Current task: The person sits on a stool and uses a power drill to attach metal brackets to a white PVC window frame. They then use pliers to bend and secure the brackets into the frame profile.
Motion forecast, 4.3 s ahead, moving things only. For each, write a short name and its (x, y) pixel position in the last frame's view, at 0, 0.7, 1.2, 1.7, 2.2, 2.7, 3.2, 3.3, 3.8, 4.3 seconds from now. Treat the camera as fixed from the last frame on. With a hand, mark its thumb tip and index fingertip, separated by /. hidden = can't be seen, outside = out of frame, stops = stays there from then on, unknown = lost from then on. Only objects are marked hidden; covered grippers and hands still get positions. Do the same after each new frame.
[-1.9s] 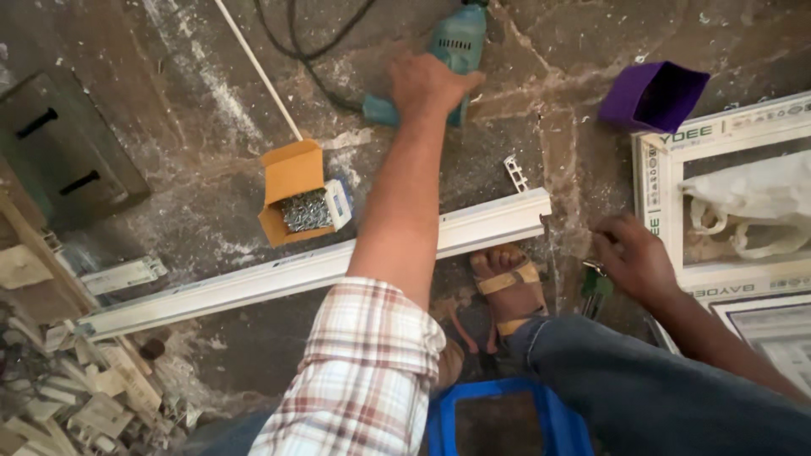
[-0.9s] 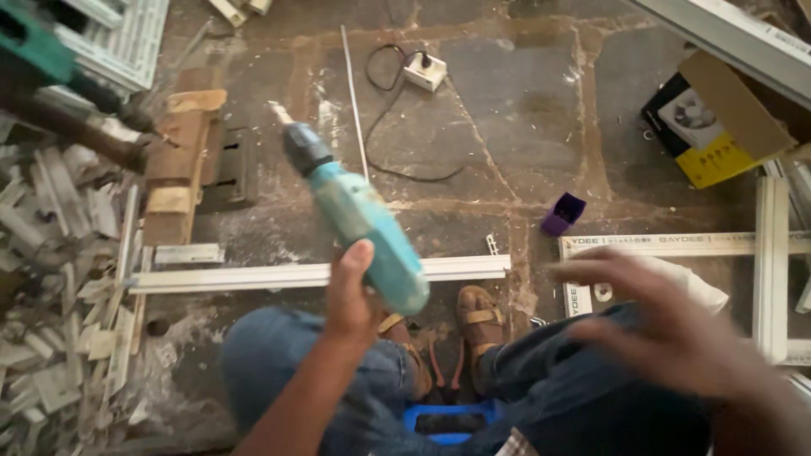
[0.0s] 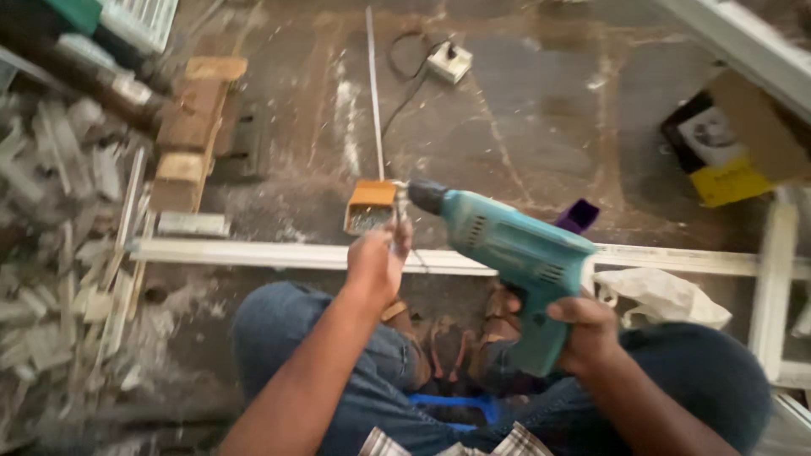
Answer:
teal power drill: (517, 253) (555, 274) (561, 277) (608, 265) (602, 261) (657, 272) (652, 283) (649, 289) (642, 290) (598, 306)
small metal bracket: hidden hidden hidden hidden hidden hidden (502, 263) (505, 268) (518, 288) (524, 287)
left hand: (389, 226)/(396, 220) (398, 185)/(410, 192) (429, 182)/(444, 194) (492, 223)/(481, 240) (439, 298)/(430, 299) (426, 336)/(426, 336) (500, 258)/(501, 261) (515, 271)/(521, 273) (507, 284)/(523, 282) (509, 285)/(533, 284)
right hand: (559, 312)/(508, 272) (606, 340)/(557, 270) (601, 318)/(574, 258) (633, 265)/(607, 257) (621, 271)/(599, 272) (690, 289)/(640, 278) (689, 286)/(644, 290) (688, 293)/(643, 299) (672, 290)/(637, 297) (612, 303)/(614, 308)

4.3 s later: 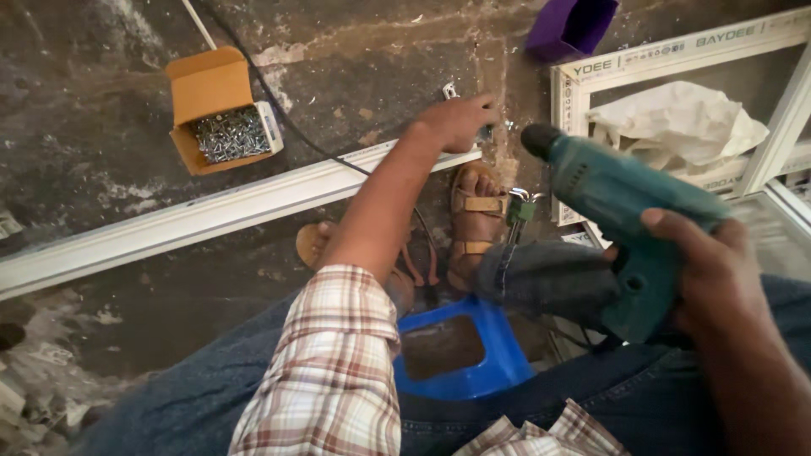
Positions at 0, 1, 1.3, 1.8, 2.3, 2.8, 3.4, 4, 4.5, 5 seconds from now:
teal power drill: (621, 203) (574, 181) (574, 177) (568, 178) (560, 170) (559, 164) (559, 161) (555, 156) (560, 149) (560, 151)
left hand: (465, 134)/(496, 122) (479, 137)/(507, 128) (482, 139)/(508, 127) (477, 139)/(507, 128) (477, 135)/(510, 123) (479, 133)/(511, 121) (486, 131)/(513, 115) (498, 123)/(524, 101) (512, 98)/(512, 76) (515, 97)/(516, 91)
right hand: (656, 216)/(644, 197) (584, 190)/(587, 188) (581, 186)/(588, 183) (571, 186)/(583, 180) (560, 180)/(574, 168) (557, 167)/(576, 153) (559, 167)/(574, 147) (555, 168)/(573, 139) (563, 157)/(576, 138) (556, 164)/(572, 137)

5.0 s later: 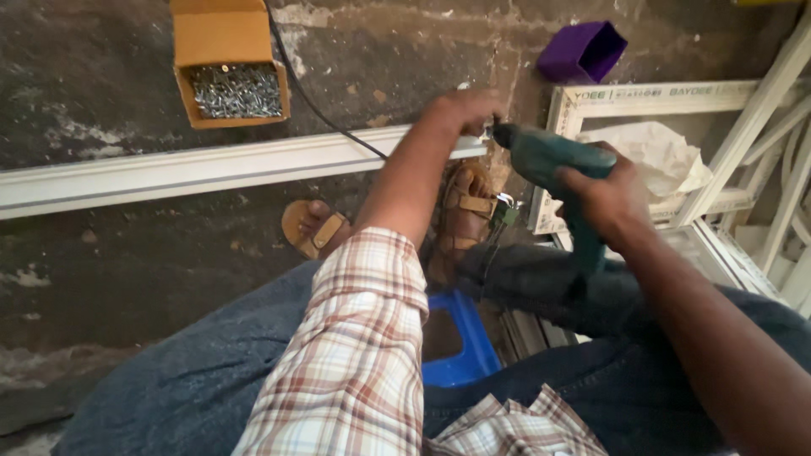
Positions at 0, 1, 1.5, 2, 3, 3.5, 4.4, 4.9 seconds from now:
teal power drill: (561, 167) (547, 221) (478, 236) (474, 236) (457, 188) stops
small metal bracket: (487, 130) (492, 134) (489, 137) (491, 140) (514, 132) (502, 133) stops
left hand: (518, 111)/(515, 105) (481, 134)/(514, 123) (485, 152)/(509, 128) (489, 145)/(511, 125) (486, 141)/(491, 117) (485, 142)/(495, 117) (478, 142)/(503, 127) (480, 142)/(503, 126)
right hand: (557, 179)/(570, 156) (555, 220)/(553, 217) (472, 219)/(468, 225) (465, 222)/(462, 230) (488, 119)/(496, 120) (469, 141)/(496, 108) (484, 116)/(492, 119) (487, 118)/(488, 125)

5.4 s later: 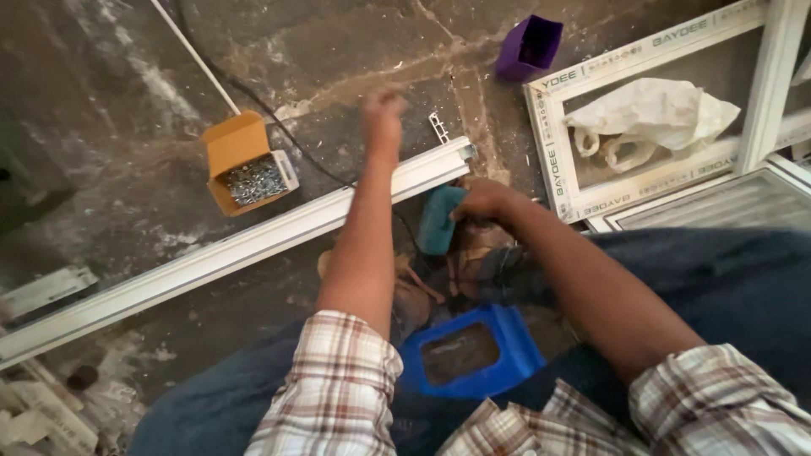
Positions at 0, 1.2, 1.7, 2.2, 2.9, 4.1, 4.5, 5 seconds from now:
teal power drill: (442, 215) (524, 268) (513, 258) (523, 258) (532, 262) (558, 179) (550, 177) (548, 180)
left hand: (410, 79)/(405, 61) (256, 169)/(263, 155) (278, 171)/(288, 165) (280, 190)/(287, 168) (314, 192)/(296, 162) (467, 176)/(441, 138) stops
right hand: (421, 218)/(425, 202) (563, 379)/(510, 298) (556, 365)/(507, 293) (561, 370)/(516, 297) (587, 346)/(529, 275) (549, 187)/(554, 173) (540, 188)/(552, 171) (538, 196)/(557, 176)

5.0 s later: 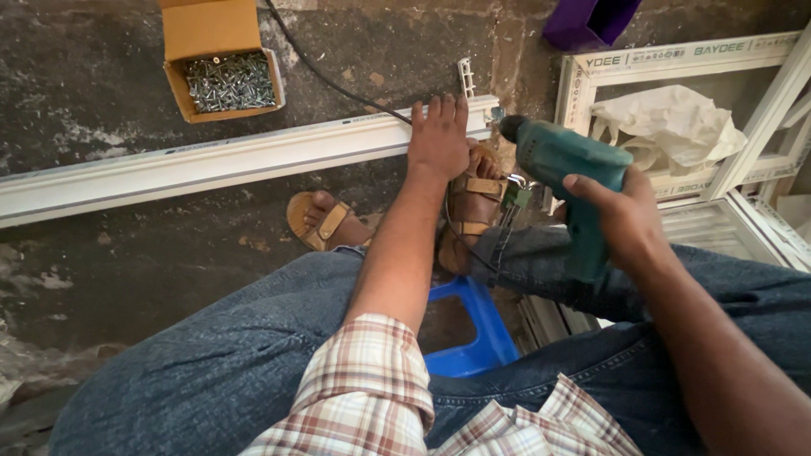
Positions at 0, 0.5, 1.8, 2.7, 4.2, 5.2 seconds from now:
teal power drill: (572, 167) (549, 180) (555, 155) (566, 158) (559, 151) (547, 134)
left hand: (474, 139)/(461, 93) (474, 137)/(462, 90) (519, 115)/(467, 89) (498, 120)/(518, 111) (513, 84)/(493, 97) (500, 119)/(483, 95)
right hand: (573, 184)/(588, 165) (540, 213)/(564, 169) (551, 175)/(573, 139) (559, 183)/(575, 149) (557, 180)/(578, 136) (534, 154)/(539, 154)

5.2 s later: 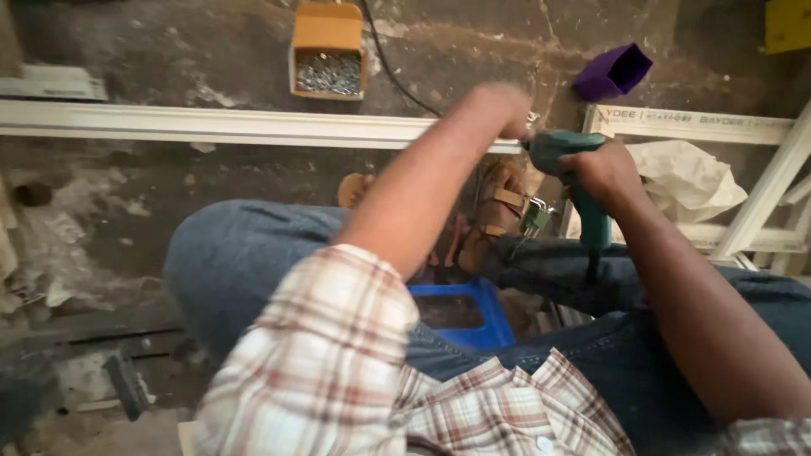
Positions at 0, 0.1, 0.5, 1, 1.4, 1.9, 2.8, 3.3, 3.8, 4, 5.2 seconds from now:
teal power drill: (568, 156) (564, 156) (567, 155) (634, 63) (555, 46) (463, 10) (453, 51) stops
long white PVC profile: (253, 128) (253, 128) (253, 128) (253, 128) (253, 128) (253, 128) (229, 131) (242, 128) (319, 154) (332, 180) (335, 141)
small metal bracket: (527, 141) (527, 141) (527, 141) (527, 141) (527, 141) (527, 141) (527, 141) (577, 132) (585, 178) (597, 208) (607, 136)
left hand: (530, 137)/(519, 120) (550, 98)/(537, 75) (447, 80)/(417, 59) (422, 51)/(384, 20) outside (478, 30)/(452, 12) (424, 45)/(391, 25) (426, 65)/(396, 45) (387, 218)/(386, 149) (385, 242)/(395, 165) (392, 185)/(432, 105)
right hand: (555, 158)/(559, 162) (550, 156)/(554, 162) (553, 152)/(555, 151) (697, 49)/(651, 25) (594, 19)/outside (490, 14)/outside (435, 136)/(425, 96) (468, 158)/(452, 110) (428, 295)/(412, 266) (538, 367)/(527, 368) (587, 186)/(576, 140)

